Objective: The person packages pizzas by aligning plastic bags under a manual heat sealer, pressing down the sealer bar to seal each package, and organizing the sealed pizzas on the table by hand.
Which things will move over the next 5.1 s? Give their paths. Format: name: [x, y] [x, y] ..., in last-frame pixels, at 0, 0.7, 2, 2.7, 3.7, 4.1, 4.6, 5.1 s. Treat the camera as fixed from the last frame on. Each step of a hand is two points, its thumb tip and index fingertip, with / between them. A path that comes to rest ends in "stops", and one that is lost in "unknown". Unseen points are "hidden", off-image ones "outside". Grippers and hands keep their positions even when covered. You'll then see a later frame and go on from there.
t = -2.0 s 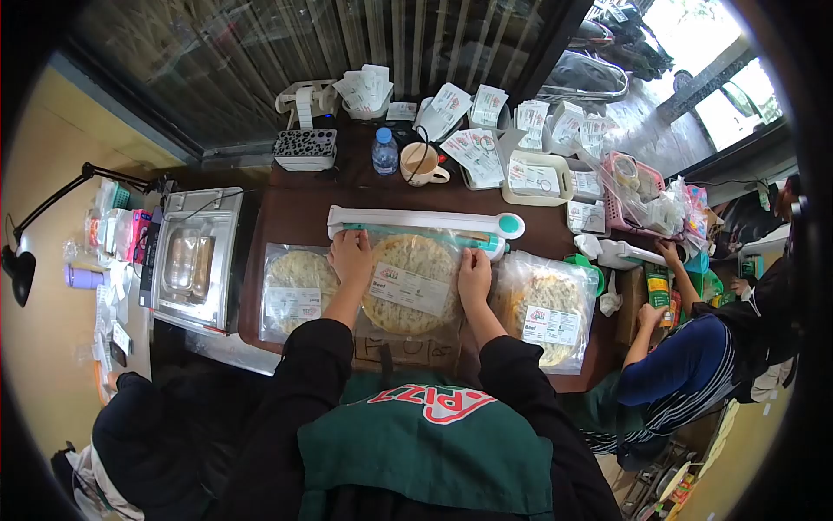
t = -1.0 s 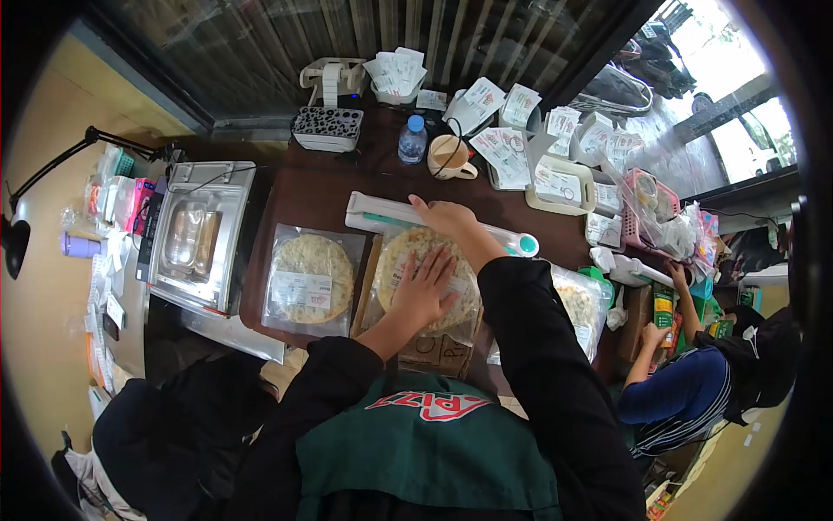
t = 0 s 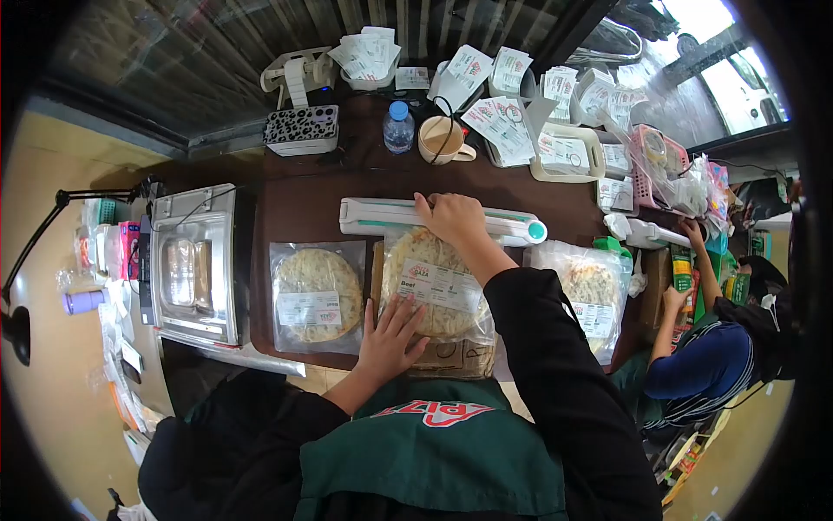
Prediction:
white and teal heat sealer bar: [442, 216] [444, 218] [455, 217] [451, 217] [453, 218] [452, 216] [450, 217] [457, 208]
left hand: [423, 341]/[421, 309] [419, 343]/[422, 316] [486, 300]/[493, 270] [427, 344]/[437, 311] stops
right hand: [420, 197]/[435, 209] [419, 199]/[437, 208] [412, 186]/[433, 208] [415, 191]/[437, 214] [410, 189]/[434, 210] [408, 190]/[436, 210] [407, 191]/[435, 208] [415, 223]/[431, 203]

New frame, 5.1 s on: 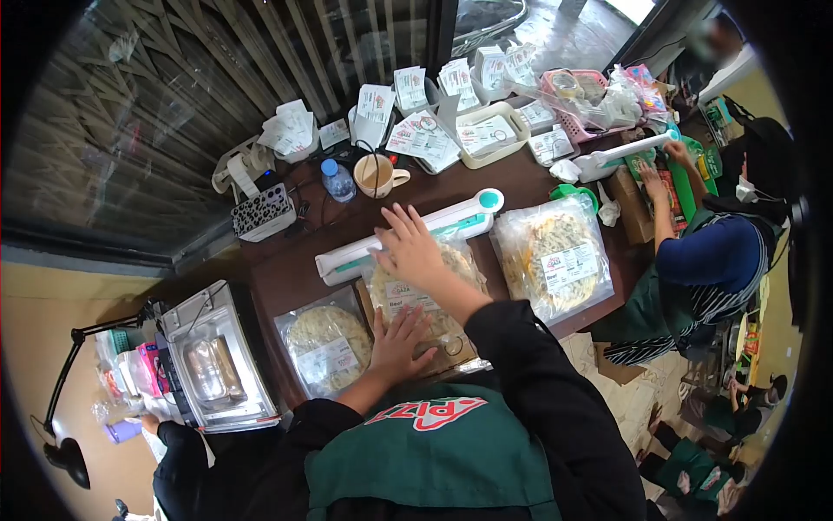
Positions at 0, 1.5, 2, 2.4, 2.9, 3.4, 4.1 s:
pizza in labeled clear bag: [423, 289] [562, 268] [559, 256] stops
pizza in labeled clear bag: [325, 346] [325, 346] [325, 346] [325, 346] [325, 346] [300, 367] [452, 348]
left hand: [433, 350]/[428, 318] [514, 235]/[517, 238] [518, 235]/[517, 243] [398, 326]/[405, 321] [309, 394]/[313, 396] [268, 367]/[277, 364] [320, 325]/[384, 330]
right hand: [375, 251]/[381, 230] [623, 299]/[622, 308] [614, 286]/[615, 285] [560, 269]/[566, 226] [533, 283]/[537, 246] [431, 372]/[425, 347] [510, 340]/[484, 346]

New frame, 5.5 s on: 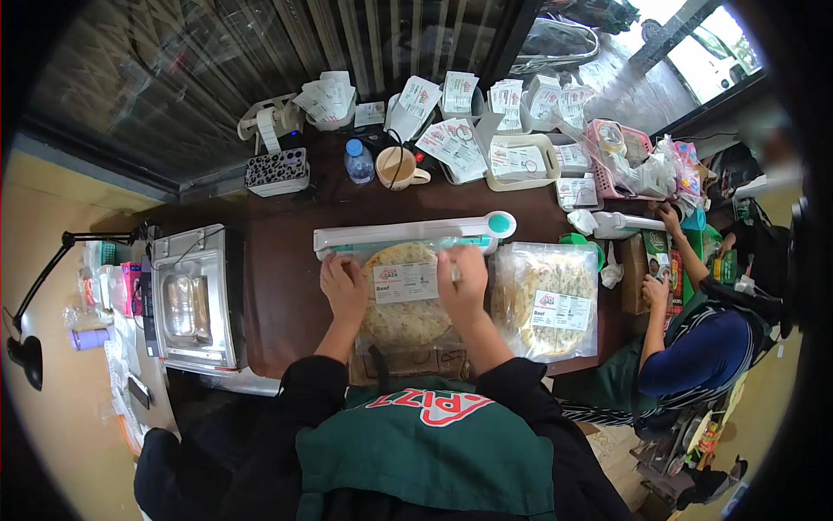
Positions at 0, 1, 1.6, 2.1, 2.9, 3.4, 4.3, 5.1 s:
left hand: [356, 263]/[345, 257] [440, 325]/[429, 287] [447, 307]/[440, 269] [458, 361]/[468, 331] [447, 322]/[449, 290] [398, 347]/[395, 316] [386, 350]/[387, 321] [387, 349]/[388, 321]
right hand: [441, 255]/[443, 256] [388, 216]/[410, 229] [389, 218]/[412, 230] [389, 217]/[412, 229] [380, 214]/[405, 232] [378, 216]/[404, 228] [381, 217]/[407, 233] [364, 217]/[391, 230]

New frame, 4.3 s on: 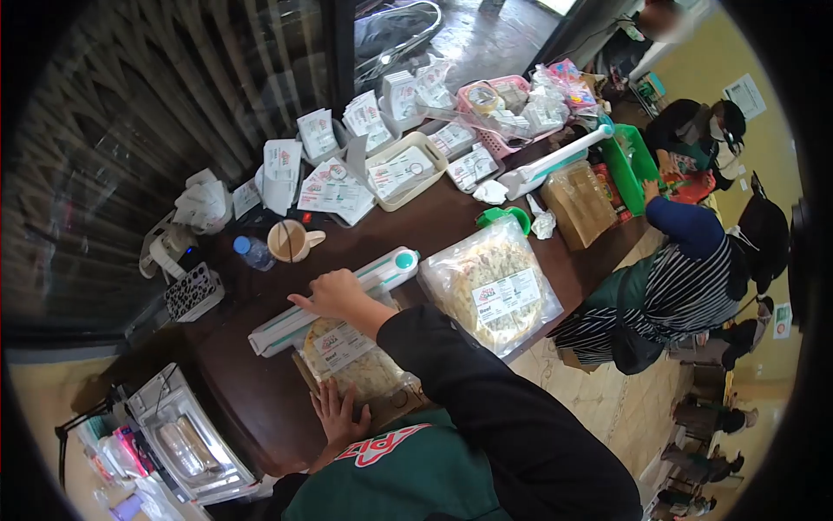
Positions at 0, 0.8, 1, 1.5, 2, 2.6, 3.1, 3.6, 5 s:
pizza in labeled clear bag: [349, 352] [345, 358] [345, 355] [344, 356] [351, 366] [358, 348] [357, 355] [435, 354] [491, 292]
left hand: [366, 409]/[352, 385] [366, 408]/[353, 385] [366, 408]/[353, 386] [365, 409]/[354, 387] [345, 412]/[326, 404] [336, 403]/[323, 396] [311, 398]/[295, 387] [356, 365]/[383, 363] [386, 372]/[391, 365]
right hand: [294, 300]/[327, 299] [281, 307]/[313, 303] [279, 306]/[312, 302] [282, 305]/[311, 299] [327, 358]/[327, 324] [421, 365]/[434, 364] [410, 363]/[410, 368] [500, 383]/[500, 384] [501, 307]/[499, 265]

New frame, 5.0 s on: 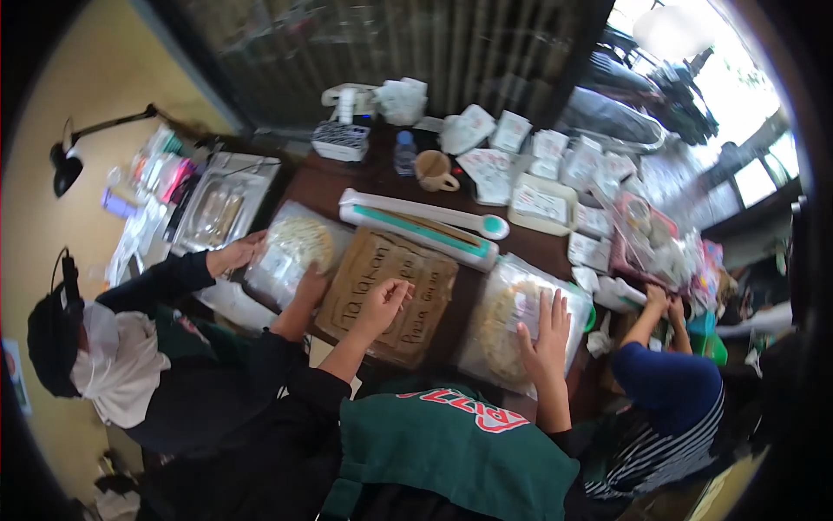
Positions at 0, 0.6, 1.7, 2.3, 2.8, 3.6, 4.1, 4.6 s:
pizza in labeled clear bag: [297, 254] [297, 254] [279, 297] [388, 290] [400, 288] [403, 274] stops
left hand: [405, 285]/[411, 289] [251, 251]/[249, 250] [280, 273]/[276, 268] [350, 233]/[364, 243] [375, 226]/[373, 227] [370, 221]/[364, 220] [414, 286]/[425, 257] [415, 281]/[425, 256]
right hand: [520, 325]/[546, 295] [482, 311]/[503, 284] [299, 282]/[301, 265] [446, 272]/[439, 268] [458, 257]/[457, 268] [469, 248]/[469, 258] [406, 181]/[424, 205] [405, 195]/[424, 218]

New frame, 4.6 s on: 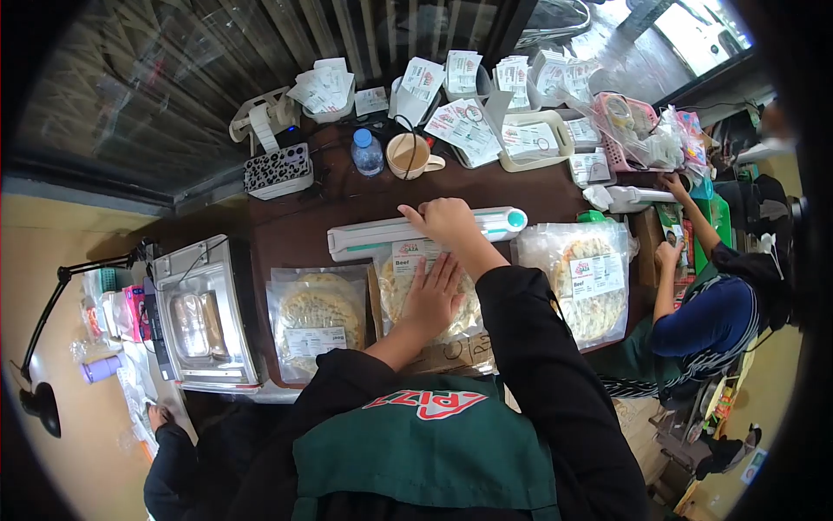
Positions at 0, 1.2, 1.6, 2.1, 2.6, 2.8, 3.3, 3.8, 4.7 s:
left hand: [462, 296]/[458, 265] [426, 351]/[435, 329] [426, 351]/[434, 330] unknown
right hand: [403, 210]/[431, 220] [403, 208]/[429, 220] [404, 208]/[429, 220] [404, 208]/[430, 220] [404, 208]/[431, 219] [402, 203]/[430, 215] [386, 208]/[415, 220] [384, 209]/[415, 219] [485, 319]/[500, 304]

